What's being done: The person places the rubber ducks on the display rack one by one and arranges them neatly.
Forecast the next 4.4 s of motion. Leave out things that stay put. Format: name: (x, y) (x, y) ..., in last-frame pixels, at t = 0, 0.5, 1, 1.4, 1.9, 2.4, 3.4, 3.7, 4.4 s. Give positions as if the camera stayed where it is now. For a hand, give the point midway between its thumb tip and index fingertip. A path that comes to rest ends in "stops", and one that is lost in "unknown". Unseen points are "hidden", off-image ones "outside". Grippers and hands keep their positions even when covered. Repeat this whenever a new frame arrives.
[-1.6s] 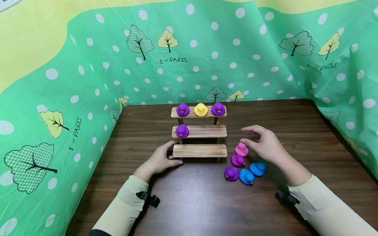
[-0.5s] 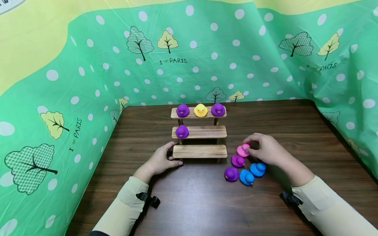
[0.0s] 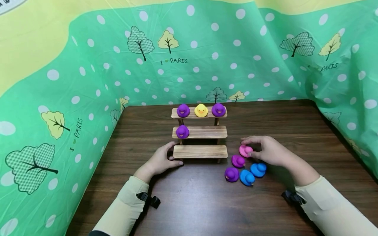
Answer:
pink rubber duck: (246, 151) (246, 152) (246, 152) (246, 145) (240, 134) (228, 132) (207, 131) (202, 131) (202, 131)
right hand: (251, 149) (252, 153) (253, 152) (253, 146) (248, 135) (236, 133) (212, 131) (207, 131) (206, 132)

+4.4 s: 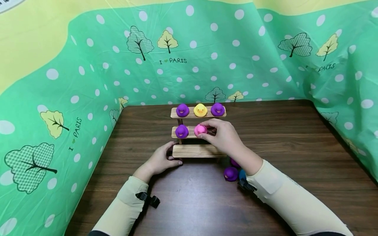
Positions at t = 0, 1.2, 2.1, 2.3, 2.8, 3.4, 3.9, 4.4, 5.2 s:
magenta-purple rubber duck: (234, 163) (234, 163) (234, 163) (234, 163) (237, 160) (237, 160) (238, 159) (238, 148) (237, 137)
right hand: (205, 131) (232, 133) (243, 156) (243, 158) (243, 162) (243, 162) (244, 159) (245, 148) (244, 137)

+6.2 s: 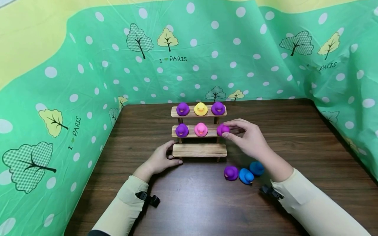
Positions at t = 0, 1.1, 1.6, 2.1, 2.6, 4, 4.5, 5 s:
right hand: (230, 130) (224, 129) (225, 129) (234, 129) (251, 139) (268, 168) stops

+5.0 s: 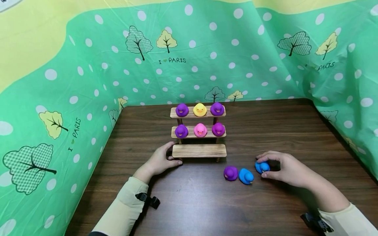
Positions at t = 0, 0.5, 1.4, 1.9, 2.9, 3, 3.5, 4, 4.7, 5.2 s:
blue rubber duck: (262, 167) (262, 166) (249, 154) (230, 153) (198, 152) (195, 152) (186, 152) (182, 153) stops
right hand: (265, 170) (266, 167) (255, 155) (235, 154) (203, 153) (200, 153) (190, 153) (185, 153) (184, 153) (188, 153)

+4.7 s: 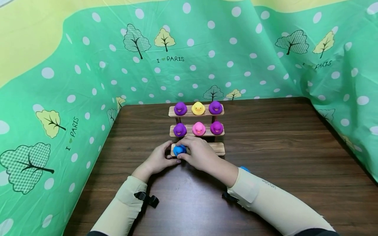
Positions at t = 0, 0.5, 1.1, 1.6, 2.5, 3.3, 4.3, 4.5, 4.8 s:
purple rubber duck: (228, 173) (228, 173) (228, 173) (228, 173) (229, 171) (228, 169) (231, 162) (228, 160) (221, 158)
right hand: (182, 152) (187, 152) (212, 153) (232, 158) (234, 173) (231, 172) (236, 163) (234, 161) (226, 160)

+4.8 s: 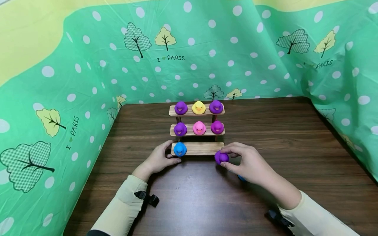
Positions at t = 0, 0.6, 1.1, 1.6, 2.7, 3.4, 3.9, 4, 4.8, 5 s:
purple rubber duck: (221, 157) (209, 155) (202, 150) (199, 150) stops
right hand: (226, 159) (214, 156) (206, 152) (203, 150) (201, 149) (223, 151) (241, 161) (244, 163) (249, 177) (249, 177)

